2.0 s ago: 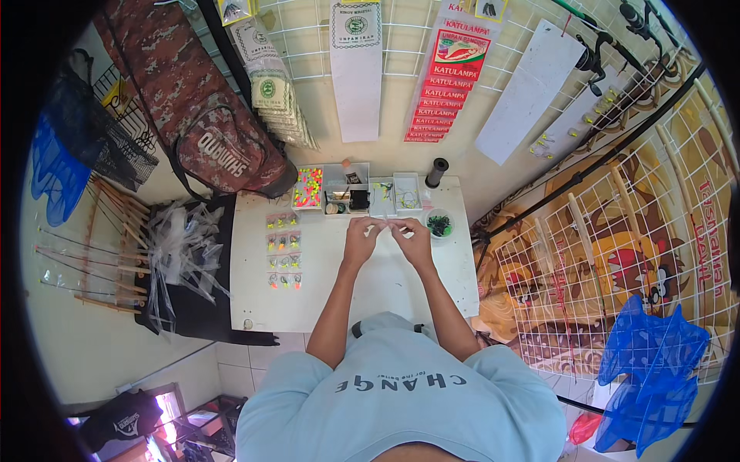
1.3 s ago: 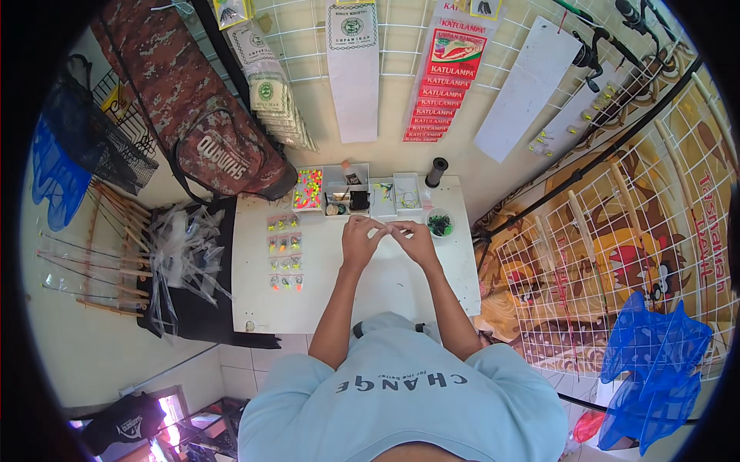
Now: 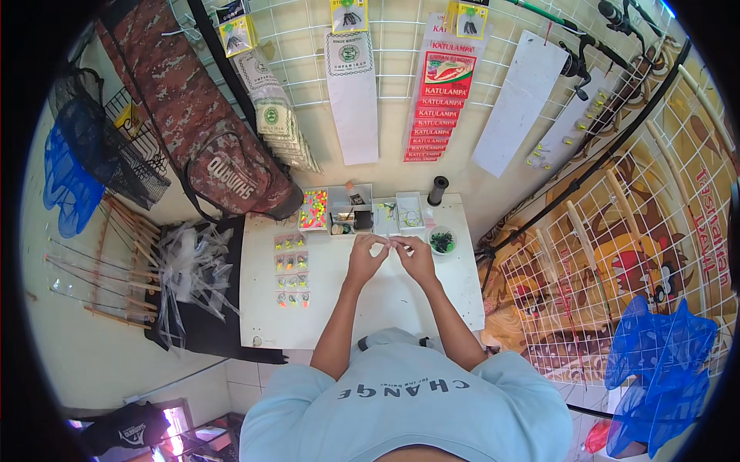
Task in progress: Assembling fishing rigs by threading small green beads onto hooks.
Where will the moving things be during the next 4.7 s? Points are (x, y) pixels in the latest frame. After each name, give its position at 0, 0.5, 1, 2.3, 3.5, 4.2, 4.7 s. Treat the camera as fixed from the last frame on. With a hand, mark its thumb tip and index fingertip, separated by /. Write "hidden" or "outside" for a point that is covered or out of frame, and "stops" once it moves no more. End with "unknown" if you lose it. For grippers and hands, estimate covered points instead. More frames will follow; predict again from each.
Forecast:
small clear zip bag: (390, 244) (390, 245) (387, 238) (386, 236) (394, 228) (389, 219) (388, 218)
left hand: (388, 247)/(387, 244) (389, 247)/(385, 244) (387, 244)/(384, 229) (388, 241)/(388, 226) (400, 236)/(398, 219) (393, 224)/(395, 211) (393, 221)/(392, 208)
right hand: (392, 245)/(391, 237) (392, 246)/(392, 240) (393, 240)/(400, 240) (388, 241)/(389, 236) (413, 231)/(411, 223) (408, 234)/(405, 232) (408, 234)/(407, 235)

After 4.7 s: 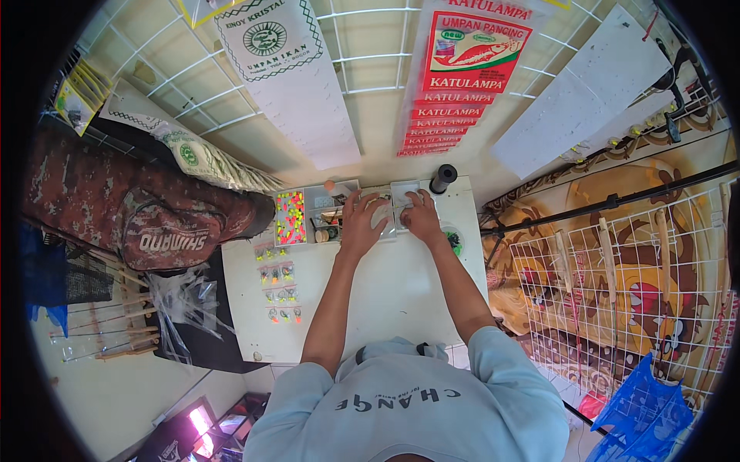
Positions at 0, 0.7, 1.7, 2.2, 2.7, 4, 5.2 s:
fishing hook with green beads: hidden (406, 206) (398, 211) (408, 211) (398, 206) (387, 212) hidden
right hand: (406, 222)/(404, 223) (404, 203)/(405, 197) (405, 212)/(399, 204) (413, 218)/(410, 214) (400, 208)/(397, 203) (393, 216)/(390, 210) (414, 216)/(411, 214)

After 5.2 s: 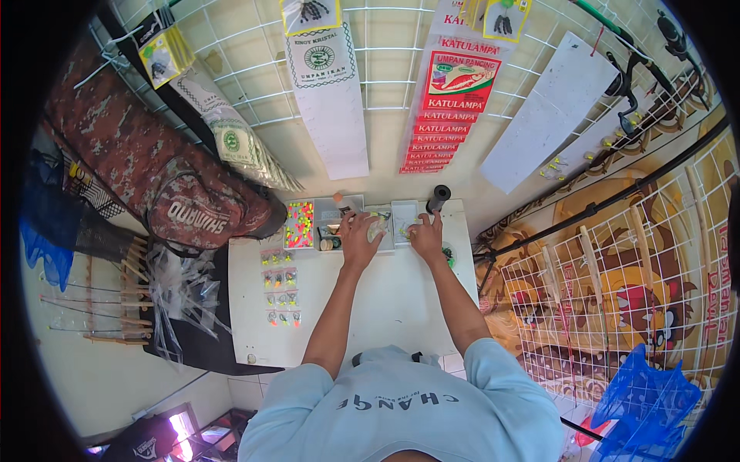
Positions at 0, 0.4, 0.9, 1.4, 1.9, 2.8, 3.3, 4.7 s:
fishing hook with green beads: hidden hidden hidden (413, 224) (394, 228) (388, 226) stops
right hand: (412, 235)/(409, 233) (407, 235)/(405, 233) (407, 236)/(406, 234) (414, 224)/(416, 222) (398, 231)/(398, 227) (406, 235)/(391, 225) (403, 236)/(387, 227) (405, 237)/(393, 230)

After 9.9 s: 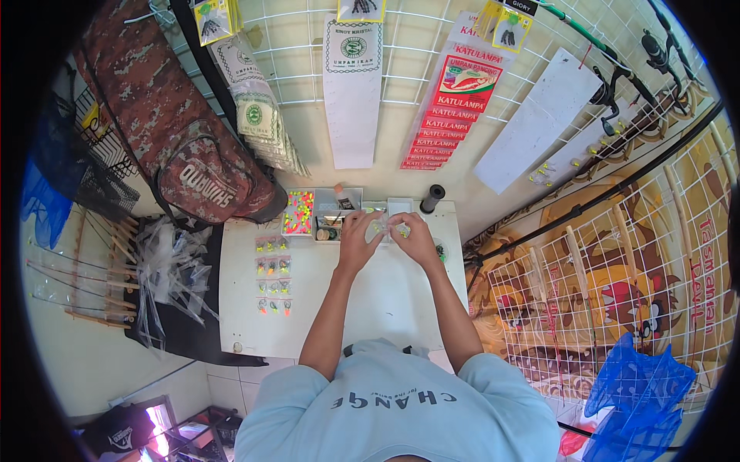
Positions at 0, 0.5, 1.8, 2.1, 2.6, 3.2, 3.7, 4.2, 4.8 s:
small clear zip bag: (383, 228) (377, 234) (386, 269) (385, 290) (355, 317) (289, 304) (282, 293) stops
left hand: (384, 233)/(380, 215) (373, 234)/(371, 229) (379, 265)/(378, 261) (375, 286)/(374, 283) (346, 312)/(345, 308) (285, 302)/(280, 297) (276, 292)/(276, 285) (279, 290)/(281, 281) (277, 286)/(280, 281)
right hand: (391, 229)/(391, 223) (384, 236)/(383, 228) (394, 264)/(397, 258) (394, 291)/(396, 287) (363, 320)/(366, 315) (298, 304)/(300, 302) (291, 292)/(294, 291) (295, 287)/(298, 285) (295, 285)/(299, 283)

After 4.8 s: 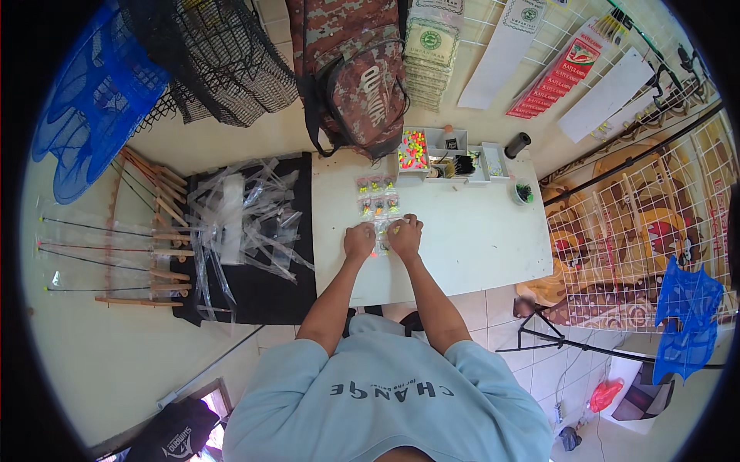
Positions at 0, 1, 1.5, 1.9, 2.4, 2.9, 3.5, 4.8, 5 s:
small clear zip bag: hidden hidden hidden (501, 170) (501, 170) (497, 176) (512, 170) (509, 188) (506, 190)
left hand: (372, 231)/(372, 226) (408, 230)/(407, 220) (484, 212)/(487, 205) (496, 197)/(497, 189) (491, 182)/(491, 172) (487, 180)/(488, 171) (498, 172)/(494, 173) (498, 190)/(494, 188) (498, 191)/(493, 190)
right hand: (391, 229)/(393, 227) (440, 230)/(442, 222) (512, 212)/(512, 208) (524, 192)/(524, 188) (495, 178)/(494, 166) (494, 177)/(494, 172) (508, 175)/(511, 172) (503, 190)/(504, 186) (502, 192)/(501, 189)

